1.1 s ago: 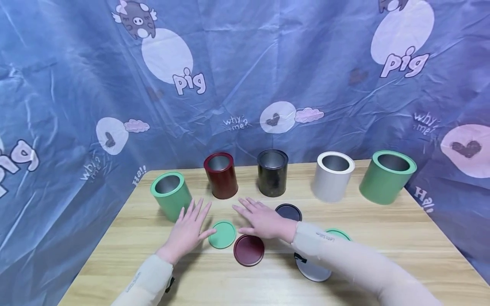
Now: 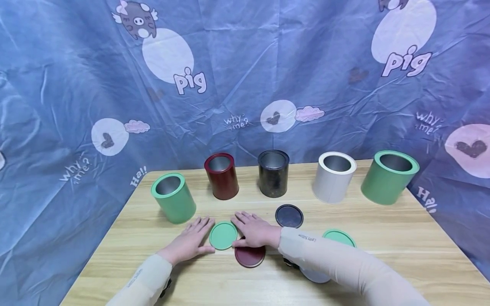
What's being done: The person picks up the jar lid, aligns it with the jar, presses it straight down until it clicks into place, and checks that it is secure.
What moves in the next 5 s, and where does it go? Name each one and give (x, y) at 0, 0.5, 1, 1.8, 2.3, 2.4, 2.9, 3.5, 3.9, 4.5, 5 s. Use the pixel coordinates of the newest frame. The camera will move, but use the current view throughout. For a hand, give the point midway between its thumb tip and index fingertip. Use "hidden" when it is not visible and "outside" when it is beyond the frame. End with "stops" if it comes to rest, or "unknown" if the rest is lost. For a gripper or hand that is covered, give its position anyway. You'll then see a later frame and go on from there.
small green jar lid: (224, 235) (224, 235) (223, 235) (224, 235) (224, 234) (223, 235) (223, 234) (222, 233) (216, 222) (207, 204) (201, 195)
left hand: (218, 237) (217, 237) (216, 237) (218, 237) (218, 238) (218, 238) (218, 237) (216, 236) (209, 225) (198, 208) (193, 201)
right hand: (235, 234) (235, 235) (235, 236) (236, 235) (236, 235) (236, 235) (236, 234) (234, 233) (227, 220) (220, 201) (212, 193)

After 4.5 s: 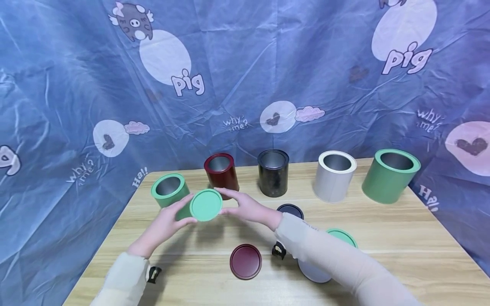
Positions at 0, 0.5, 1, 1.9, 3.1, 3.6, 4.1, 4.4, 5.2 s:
small green jar lid: (206, 205) (200, 197) (185, 188) (169, 180) (166, 181) (165, 183) (166, 184) stops
left hand: (197, 208) (192, 202) (177, 193) (161, 184) (157, 186) stops
right hand: (220, 202) (212, 194) (197, 185) (180, 176) (178, 178) (176, 179) (176, 181) stops

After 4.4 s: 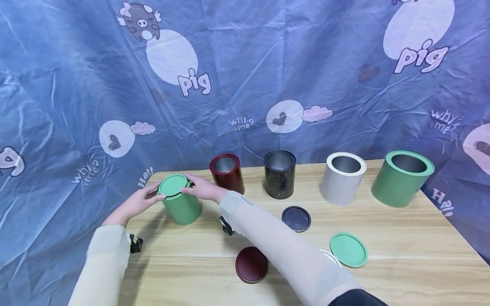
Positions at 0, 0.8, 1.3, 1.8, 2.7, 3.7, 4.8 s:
right hand: (182, 182) (184, 184) (184, 184) (184, 185) (184, 185) (184, 184) (201, 188)

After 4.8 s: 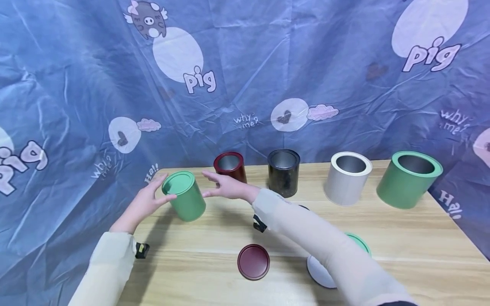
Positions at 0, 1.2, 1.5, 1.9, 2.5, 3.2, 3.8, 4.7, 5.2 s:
left hand: (173, 185) (221, 213) (233, 227) (240, 246) (248, 261) stops
right hand: (205, 184) (254, 210) (260, 221) (262, 239) (265, 255) (264, 262) stops

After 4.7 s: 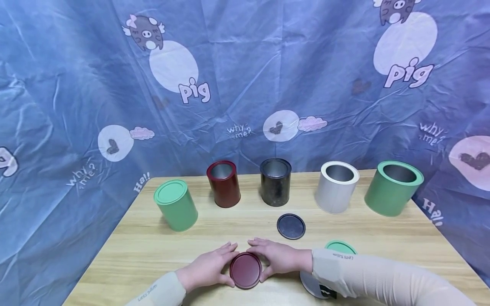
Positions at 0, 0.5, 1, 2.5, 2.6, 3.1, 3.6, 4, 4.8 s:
dark red jar lid: (246, 270) (246, 269) (245, 266) (236, 226) (236, 221) (230, 204) (224, 188) (223, 175) (222, 167)
left hand: (243, 273) (242, 272) (241, 268) (232, 228) (231, 223) (225, 205) (217, 188) (217, 176) (217, 168)
right hand: (258, 270) (258, 269) (257, 265) (250, 223) (249, 219) (244, 200) (237, 184) (237, 171) (235, 163)

